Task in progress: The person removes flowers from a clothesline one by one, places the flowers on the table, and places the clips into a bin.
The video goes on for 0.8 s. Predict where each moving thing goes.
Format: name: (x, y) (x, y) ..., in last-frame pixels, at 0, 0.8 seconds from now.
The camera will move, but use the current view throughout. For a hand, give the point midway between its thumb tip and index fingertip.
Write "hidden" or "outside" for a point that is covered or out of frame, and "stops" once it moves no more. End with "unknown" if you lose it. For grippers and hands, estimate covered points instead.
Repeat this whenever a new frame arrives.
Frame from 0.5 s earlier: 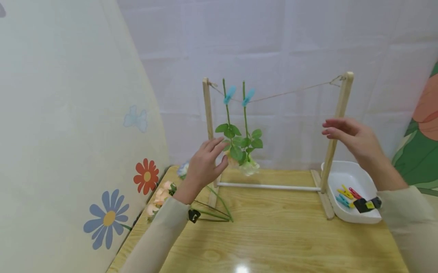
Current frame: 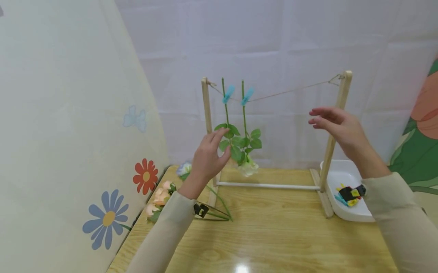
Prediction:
left hand: (214, 138) (217, 124)
right hand: (296, 116) (280, 102)

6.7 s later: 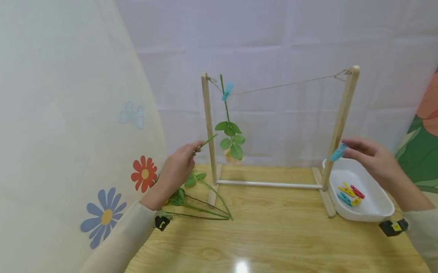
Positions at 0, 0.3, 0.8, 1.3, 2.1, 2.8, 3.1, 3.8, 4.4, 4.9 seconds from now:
white rose with leafy stem: (195, 150) (189, 159) (184, 169) (185, 175) (186, 182) (189, 186) (192, 191) stops
blue clothespin: (339, 152) (344, 157) (348, 167) (355, 173) (368, 180) (370, 200) stops
left hand: (185, 148) (186, 155) (195, 171) (196, 182) (198, 194) (196, 197) (198, 194) (205, 165) (205, 143) (207, 132)
right hand: (326, 147) (331, 153) (336, 163) (340, 167) (352, 170) (363, 176) (364, 172) (340, 156) (322, 143) (311, 130)

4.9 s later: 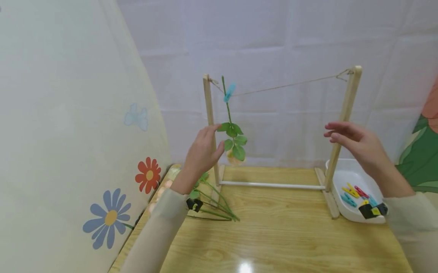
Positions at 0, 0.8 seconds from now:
left hand: (208, 133) (210, 119)
right hand: (313, 131) (291, 112)

